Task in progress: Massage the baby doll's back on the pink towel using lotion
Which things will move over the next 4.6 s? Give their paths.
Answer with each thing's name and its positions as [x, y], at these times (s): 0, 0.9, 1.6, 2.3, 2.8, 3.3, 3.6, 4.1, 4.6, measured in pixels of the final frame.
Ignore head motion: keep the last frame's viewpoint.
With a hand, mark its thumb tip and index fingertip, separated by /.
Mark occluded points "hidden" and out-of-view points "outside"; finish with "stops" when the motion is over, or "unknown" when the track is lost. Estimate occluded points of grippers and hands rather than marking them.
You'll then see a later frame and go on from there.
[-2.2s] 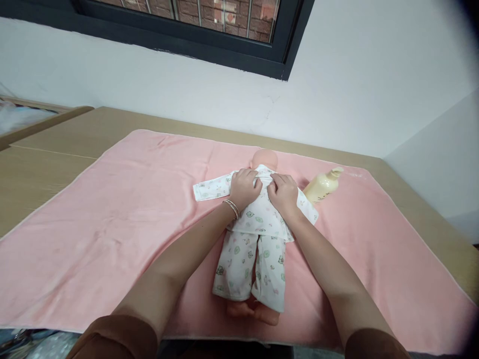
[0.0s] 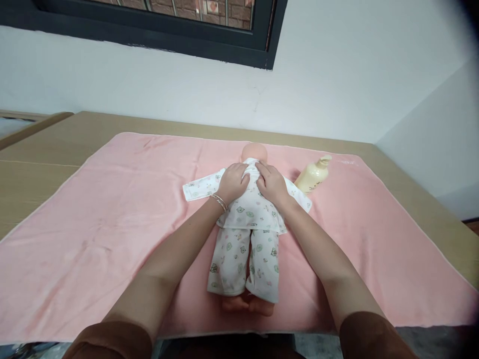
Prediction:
left hand: [247, 173]/[250, 167] [245, 173]/[247, 165] [245, 173]/[247, 164] [264, 175]/[267, 165] [298, 151]/[308, 156] [291, 171]/[304, 176] [266, 162]/[280, 161] [246, 143]/[282, 149] [214, 148]/[260, 129]
right hand: [260, 177]/[255, 164] [251, 178]/[250, 166] [255, 175]/[256, 161] [302, 172]/[300, 155] [332, 173]/[317, 161] [327, 165]/[317, 170] [304, 169]/[306, 170] [230, 233]/[241, 171] [240, 276]/[237, 199]

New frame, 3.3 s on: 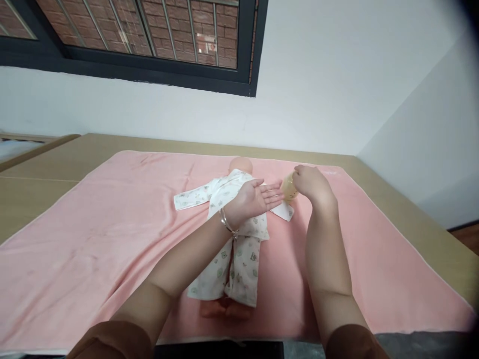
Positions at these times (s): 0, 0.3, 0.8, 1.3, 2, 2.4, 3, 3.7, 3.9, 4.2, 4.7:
left hand: [266, 180]/[280, 184] [242, 173]/[255, 172] [215, 156]/[247, 160] [184, 160]/[222, 145] [206, 169]/[222, 151] [234, 175]/[244, 158] [205, 160]/[243, 155] [255, 197]/[258, 173] unknown
right hand: [299, 175]/[293, 180] [279, 178]/[283, 179] [200, 230]/[210, 178] [197, 260]/[198, 197] [200, 251]/[206, 193] [233, 210]/[241, 167] [195, 251]/[208, 191] [267, 196]/[259, 158] [230, 225]/[230, 180] [217, 225]/[208, 190] [232, 197]/[230, 185]

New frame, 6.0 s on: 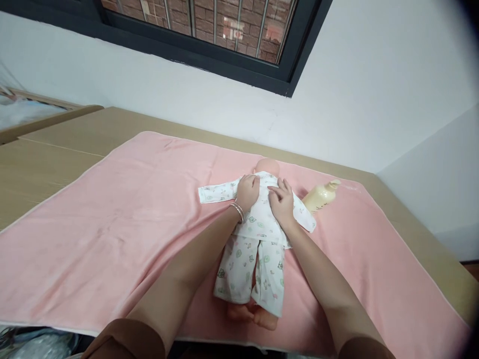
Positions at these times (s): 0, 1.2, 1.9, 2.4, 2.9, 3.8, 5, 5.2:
right hand: [271, 192]/[267, 188] [271, 189]/[270, 178] [274, 190]/[271, 182] [273, 190]/[268, 181] [272, 190]/[270, 179] [272, 190]/[269, 185] stops

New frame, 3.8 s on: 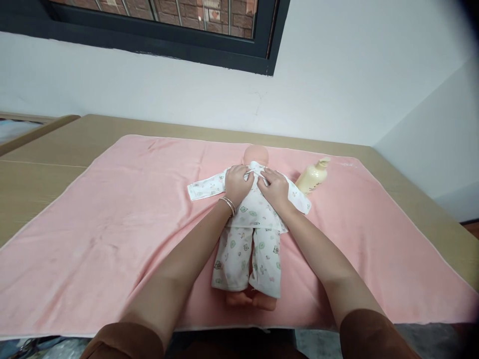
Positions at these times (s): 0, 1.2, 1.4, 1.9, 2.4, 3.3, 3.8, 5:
baby doll in white patterned pajamas: [251, 223] [252, 223] [252, 224] [252, 224] [253, 224] [253, 224] [252, 223] [266, 229]
left hand: [250, 173]/[252, 172] [248, 173]/[251, 171] [246, 172]/[249, 169] [248, 174]/[250, 172] [247, 171]/[251, 173] [246, 171]/[243, 160] [245, 172]/[243, 161] [306, 183]/[310, 190]
right hand: [261, 177]/[258, 173] [262, 179]/[257, 172] [263, 179]/[260, 171] [264, 179]/[259, 172] [264, 179]/[259, 171] [264, 178]/[264, 164] [257, 180]/[255, 168] [351, 171]/[348, 147]

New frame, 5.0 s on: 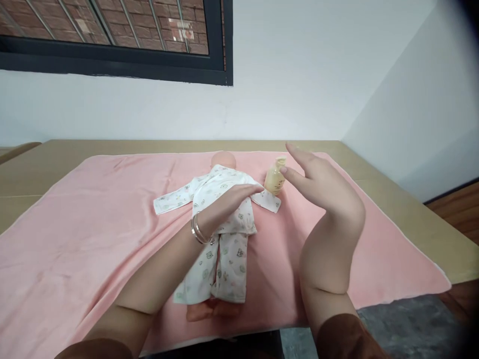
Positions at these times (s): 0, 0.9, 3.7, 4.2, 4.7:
left hand: [256, 184]/[263, 190] [250, 160]/[265, 165] unknown
right hand: [284, 167]/[283, 145] [279, 170]/[273, 164] [35, 305]/[74, 206] [124, 225]/[143, 172] [202, 176]/[207, 135]

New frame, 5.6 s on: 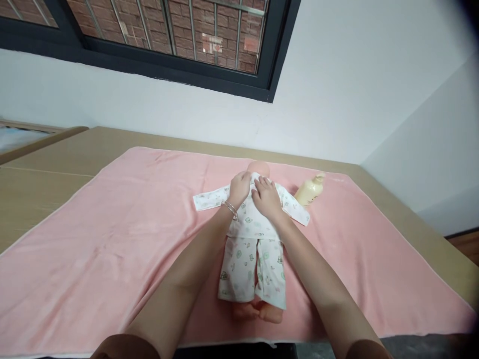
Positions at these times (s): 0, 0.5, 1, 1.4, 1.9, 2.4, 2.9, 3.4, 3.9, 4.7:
left hand: [249, 171]/[253, 180] [248, 176]/[253, 185] [248, 176]/[253, 185] [248, 176]/[253, 184] [250, 180]/[253, 188] [256, 186]/[255, 180] stops
right hand: [256, 190]/[254, 181] [256, 190]/[256, 180] [257, 189]/[257, 179] [260, 191]/[260, 182] [261, 189]/[263, 183] [262, 188]/[262, 180] [263, 189]/[261, 179] stops

